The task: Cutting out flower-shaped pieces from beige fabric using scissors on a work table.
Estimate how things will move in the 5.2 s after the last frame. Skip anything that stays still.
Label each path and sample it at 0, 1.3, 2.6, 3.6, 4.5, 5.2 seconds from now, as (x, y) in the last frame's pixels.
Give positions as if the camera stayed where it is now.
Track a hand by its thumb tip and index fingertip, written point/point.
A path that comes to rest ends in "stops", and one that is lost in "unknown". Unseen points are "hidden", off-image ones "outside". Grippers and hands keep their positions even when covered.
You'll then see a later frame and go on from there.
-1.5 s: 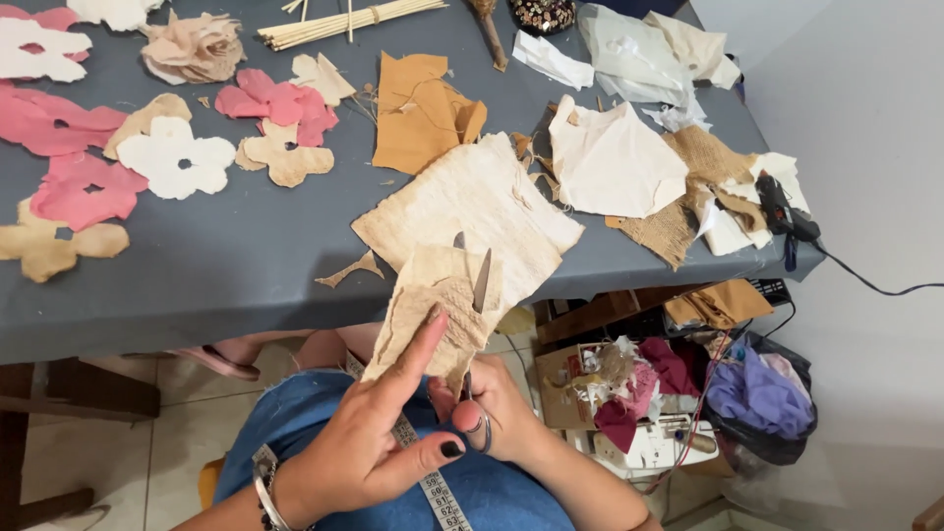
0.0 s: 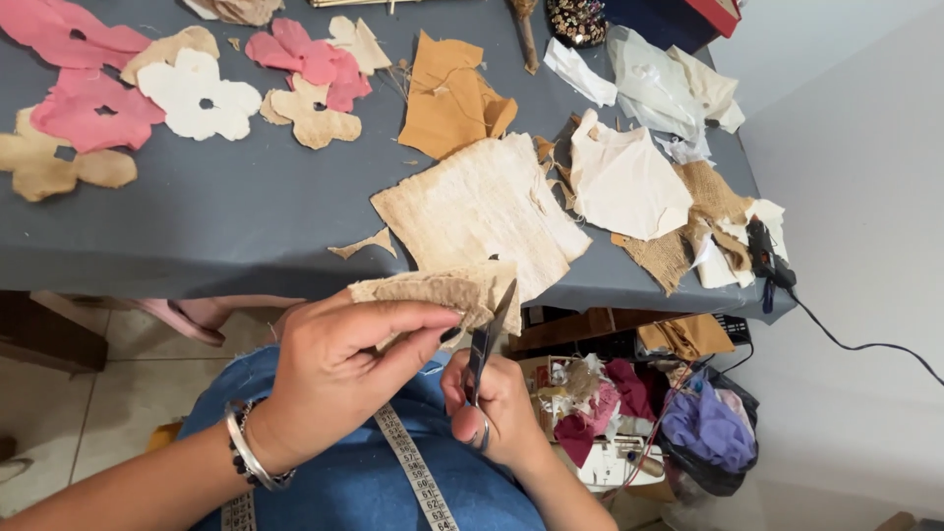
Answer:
metal scissors: (479, 351) (465, 347) (498, 320) (522, 24) (498, 58) (486, 70)
small layered beige fabric piece: (438, 299) (423, 261) (447, 282) outside (445, 8) outside
left hand: (438, 326)/(451, 313) (418, 294)/(452, 300) (443, 317)/(479, 286) (471, 0)/outside (437, 39)/outside (403, 21)/outside
right hand: (471, 425)/(459, 409) (446, 417)/(452, 407) (479, 378)/(487, 382) (515, 48)/(484, 93) (490, 93)/(477, 130) (469, 103)/(480, 135)

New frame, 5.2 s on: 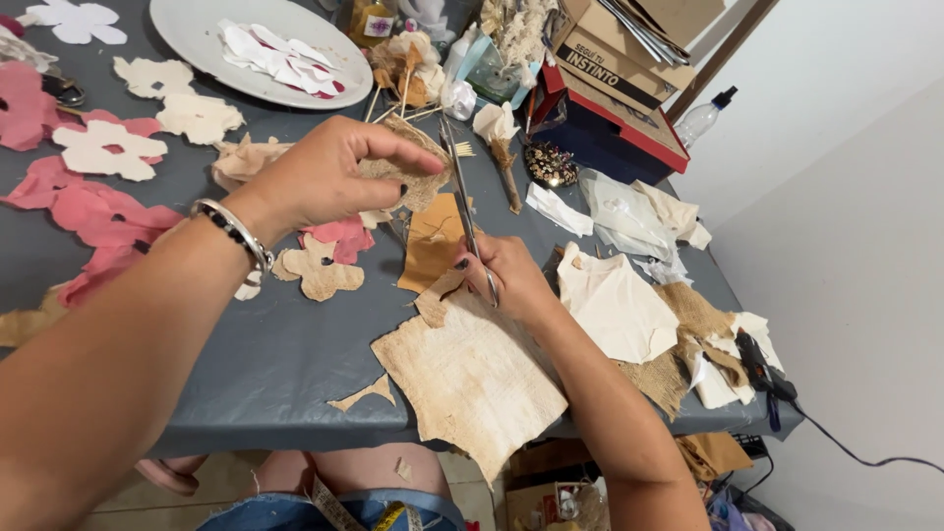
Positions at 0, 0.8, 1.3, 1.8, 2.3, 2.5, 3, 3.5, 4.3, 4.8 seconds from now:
metal scissors: (468, 221) (446, 224) (440, 227) (449, 218) (463, 225) (465, 225) (464, 223) (464, 222) (524, 210) (529, 211)
small layered beige fabric piece: (410, 168) (374, 176) (368, 183) (381, 168) (418, 187) (424, 186) (423, 187) (415, 186) (443, 244) (432, 240)
left hand: (395, 194)/(442, 167) (352, 199)/(404, 198) (345, 200)/(389, 213) (360, 189)/(401, 187) (400, 219)/(441, 207) (416, 233)/(456, 223) (421, 234)/(458, 229) (400, 225)/(436, 224) (424, 259)/(484, 190) (433, 230)/(448, 214)
right hand: (453, 250)/(465, 274) (442, 276)/(472, 280) (443, 282)/(477, 281) (443, 277)/(475, 282) (449, 265)/(467, 284) (453, 256)/(456, 279) (451, 252)/(458, 282) (450, 256)/(467, 277) (455, 254)/(468, 232) (458, 248)/(465, 230)

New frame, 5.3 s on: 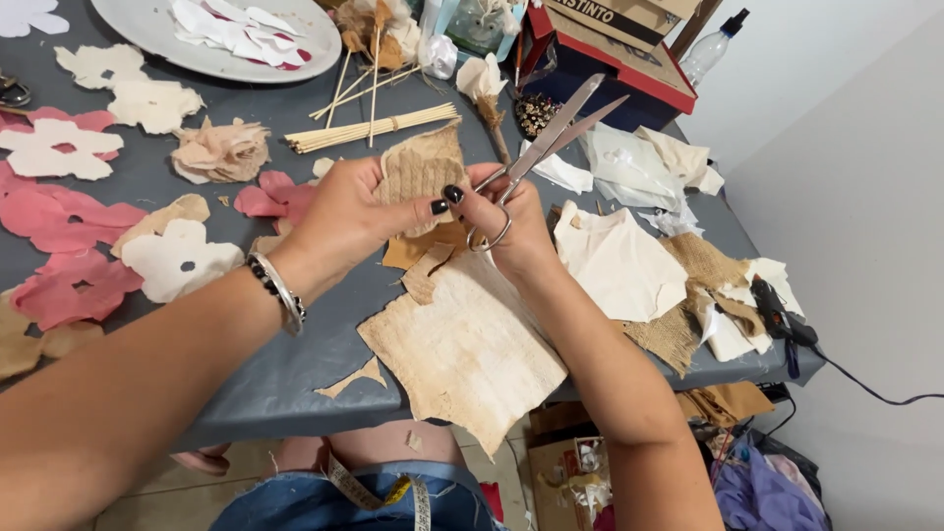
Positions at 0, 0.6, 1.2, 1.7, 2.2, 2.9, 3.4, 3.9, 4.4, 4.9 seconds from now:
metal scissors: (525, 162) (432, 188) (434, 187) (431, 193) (431, 186) (423, 192) (423, 189) (435, 188) (435, 193) (429, 200)
small layered beige fabric piece: (422, 177) (366, 106) (359, 103) (373, 115) (363, 104) (343, 105) (346, 106) (366, 110) (388, 143) (389, 149)
left hand: (463, 202)/(450, 188) (392, 131)/(382, 117) (382, 141)/(375, 118) (400, 141)/(395, 119) (377, 142)/(368, 119) (340, 147)/(316, 138) (346, 145)/(295, 140) (391, 126)/(377, 94) (403, 130)/(399, 123) (403, 131)/(401, 129)
right hand: (447, 191)/(456, 181) (414, 241)/(411, 247) (415, 227)/(426, 243) (415, 236)/(421, 250) (413, 234)/(432, 243) (420, 247)/(431, 257) (421, 250)/(430, 253) (422, 246)/(447, 257) (416, 238)/(433, 259) (409, 221)/(421, 263)

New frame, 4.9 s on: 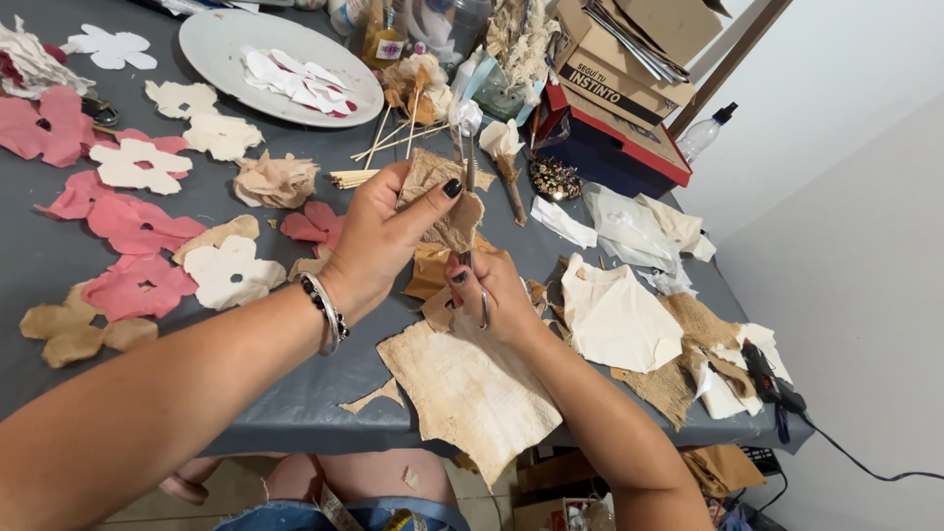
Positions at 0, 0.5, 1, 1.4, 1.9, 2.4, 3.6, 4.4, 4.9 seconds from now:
metal scissors: (466, 243) (471, 237) (471, 246) (470, 243) (465, 240) (518, 231) (476, 251) (469, 243) (467, 239)
small layered beige fabric piece: (444, 198) (440, 197) (442, 216) (431, 216) (418, 214) (434, 279) (399, 127) (430, 176) (430, 171)
left hand: (458, 185)/(455, 183) (460, 187)/(454, 183) (451, 193)/(452, 187) (448, 194)/(448, 185) (435, 199)/(433, 193) (457, 288)/(459, 233) (415, 139)/(388, 100) (448, 187)/(430, 147) (444, 183)/(429, 158)
right hand: (449, 260)/(452, 298) (452, 262)/(464, 292) (455, 270)/(458, 298) (453, 275)/(465, 296) (449, 281)/(468, 293) (450, 277)/(453, 255) (460, 296)/(471, 309) (462, 277)/(462, 301) (462, 278)/(467, 299)

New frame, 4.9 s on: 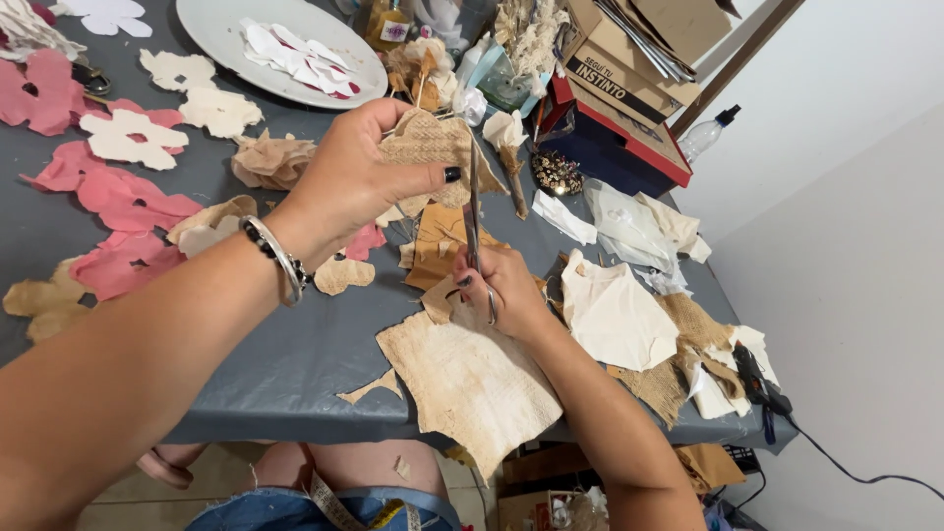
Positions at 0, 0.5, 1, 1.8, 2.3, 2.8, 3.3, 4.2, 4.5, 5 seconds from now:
metal scissors: (472, 229) (461, 229) (458, 233) (474, 233) (469, 229) (470, 230) (470, 223) (537, 222) (539, 223) (467, 238)
small layered beige fabric piece: (438, 156) (420, 151) (418, 161) (449, 196) (454, 202) (447, 201) (425, 196) (438, 230) (444, 219) (428, 171)
left hand: (453, 170)/(439, 143) (431, 180)/(416, 144) (420, 186)/(397, 131) (464, 182)/(457, 179) (461, 180)/(465, 181) (460, 175)/(459, 174) (444, 187)/(441, 182) (461, 241)/(453, 219) (467, 229)/(464, 195) (440, 189)/(437, 149)
right hand: (466, 268)/(468, 290) (460, 276)/(454, 287) (452, 280)/(452, 288) (465, 274)/(460, 294) (451, 254)/(450, 295) (452, 255)/(466, 290) (451, 267)/(472, 285) (468, 243)/(473, 236) (470, 236)/(476, 235) (452, 269)/(464, 285)

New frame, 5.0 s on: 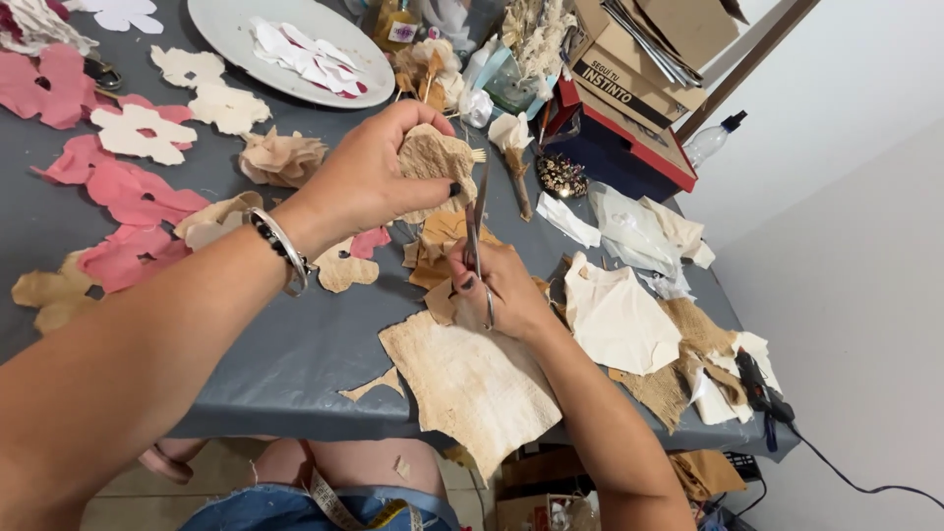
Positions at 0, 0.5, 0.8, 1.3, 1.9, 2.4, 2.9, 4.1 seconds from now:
small layered beige fabric piece: (437, 168) (433, 171) (423, 165) (425, 176) (418, 173) (430, 169) (453, 201) (453, 209)
left hand: (448, 186)/(446, 146) (440, 191)/(440, 144) (430, 188)/(430, 134) (438, 199)/(437, 144) (413, 200)/(434, 134) (442, 194)/(450, 142) (473, 199)/(459, 185) (481, 192)/(477, 182)
right hand: (459, 266)/(470, 283) (461, 271)/(466, 290) (456, 277)/(455, 289) (456, 280)/(468, 291) (450, 287)/(467, 293) (452, 287)/(473, 288) (477, 273)/(472, 299) (459, 258)/(464, 294)

